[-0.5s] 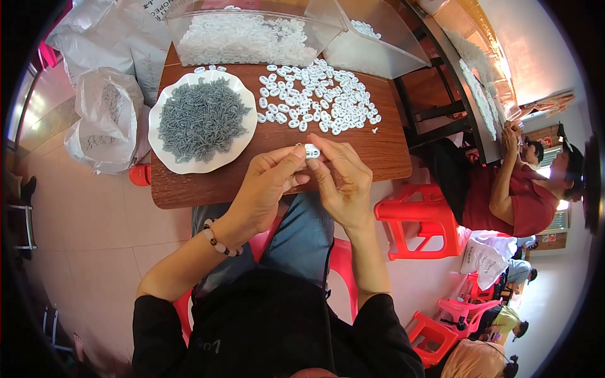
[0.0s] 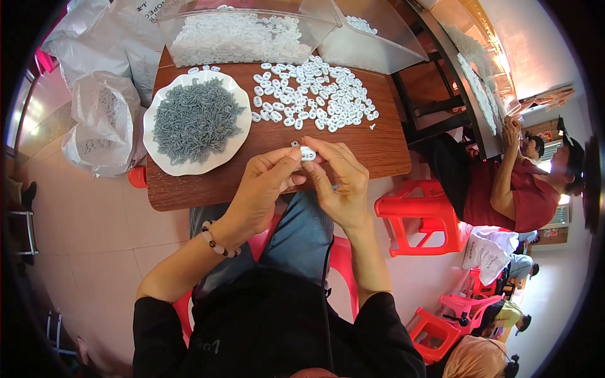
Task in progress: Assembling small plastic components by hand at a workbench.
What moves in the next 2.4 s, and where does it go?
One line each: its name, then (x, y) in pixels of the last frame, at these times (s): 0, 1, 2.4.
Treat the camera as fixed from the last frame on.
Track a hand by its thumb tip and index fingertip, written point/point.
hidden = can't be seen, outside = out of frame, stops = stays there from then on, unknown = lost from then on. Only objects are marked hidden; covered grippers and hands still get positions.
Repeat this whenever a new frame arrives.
left hand: (295, 154)/(311, 155) (294, 152)/(311, 153) (284, 148)/(297, 159)
right hand: (312, 165)/(311, 140) (308, 163)/(309, 140) (339, 74)/(338, 72)

